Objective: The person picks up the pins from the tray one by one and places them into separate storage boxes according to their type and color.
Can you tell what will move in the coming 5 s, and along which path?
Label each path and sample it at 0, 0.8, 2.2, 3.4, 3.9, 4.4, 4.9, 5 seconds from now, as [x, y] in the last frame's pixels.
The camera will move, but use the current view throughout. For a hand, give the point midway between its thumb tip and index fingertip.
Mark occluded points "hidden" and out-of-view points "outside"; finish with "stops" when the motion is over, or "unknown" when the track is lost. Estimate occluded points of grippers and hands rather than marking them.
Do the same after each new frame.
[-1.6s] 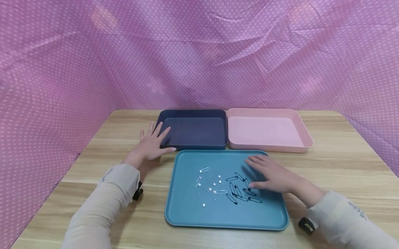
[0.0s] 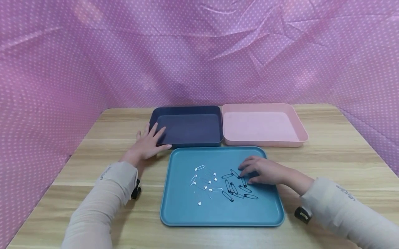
black safety pin: [243, 181] [243, 181] [243, 184] [239, 159] [234, 145] [227, 140] [218, 139] [217, 138]
right hand: [240, 179] [239, 179] [242, 182] [238, 160] [234, 146] [226, 141] [219, 139] [217, 138]

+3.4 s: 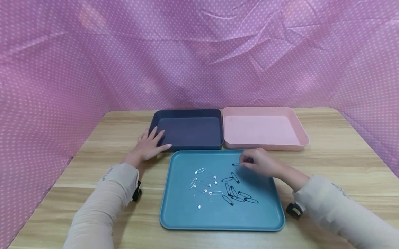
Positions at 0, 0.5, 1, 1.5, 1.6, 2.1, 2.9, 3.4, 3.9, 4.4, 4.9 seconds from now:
black safety pin: [237, 164] [233, 149] [225, 144] [217, 143] [215, 142] [209, 136] [199, 131] [198, 132] [195, 132] [194, 136] [194, 136]
right hand: [237, 164] [233, 150] [225, 145] [218, 143] [216, 142] [210, 136] [200, 131] [198, 131] [195, 133] stops

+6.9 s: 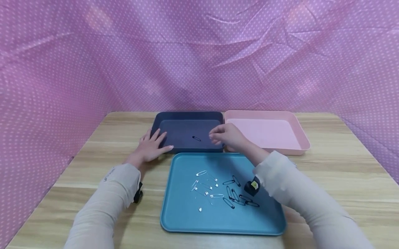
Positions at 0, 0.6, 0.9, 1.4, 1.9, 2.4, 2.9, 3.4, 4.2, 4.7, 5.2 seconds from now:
black safety pin: [236, 181] [236, 181] [236, 181] [236, 181] [236, 181] [236, 181] [236, 181] [236, 181] [234, 179] [235, 178] [232, 170]
right hand: [207, 135] [215, 143] [220, 147] [227, 154] [233, 162] [235, 168] [235, 175] [235, 180] [237, 181] [237, 180] [234, 172]

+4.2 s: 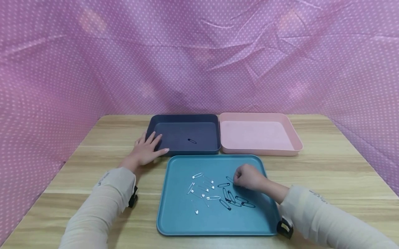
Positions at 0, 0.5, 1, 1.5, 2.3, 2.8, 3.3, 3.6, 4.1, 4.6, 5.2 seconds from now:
black safety pin: [230, 180] [231, 179] [227, 171] [221, 163] [215, 145] [209, 139] [204, 136] [201, 134] [196, 134] [193, 134] [191, 137]
right hand: [232, 181] [233, 181] [229, 172] [222, 164] [215, 147] [211, 141] [205, 138] [201, 135] [197, 134] [194, 135] [192, 137]

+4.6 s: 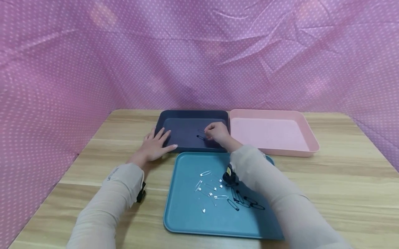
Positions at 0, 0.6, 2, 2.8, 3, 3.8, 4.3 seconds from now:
right hand: [203, 132] [201, 134] [202, 131] [212, 130] [213, 132] [217, 142] [222, 146]

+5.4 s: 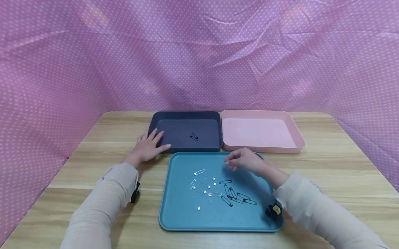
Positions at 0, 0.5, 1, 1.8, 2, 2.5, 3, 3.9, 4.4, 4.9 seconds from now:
black safety pin: [225, 182] [225, 182] [225, 182] [225, 181] [225, 180] [223, 176] [219, 168] [210, 147] [208, 141] [205, 136]
right hand: [223, 162] [223, 171] [223, 175] [224, 180] [224, 180] [223, 176] [219, 168] [211, 149] [208, 141] [205, 136]

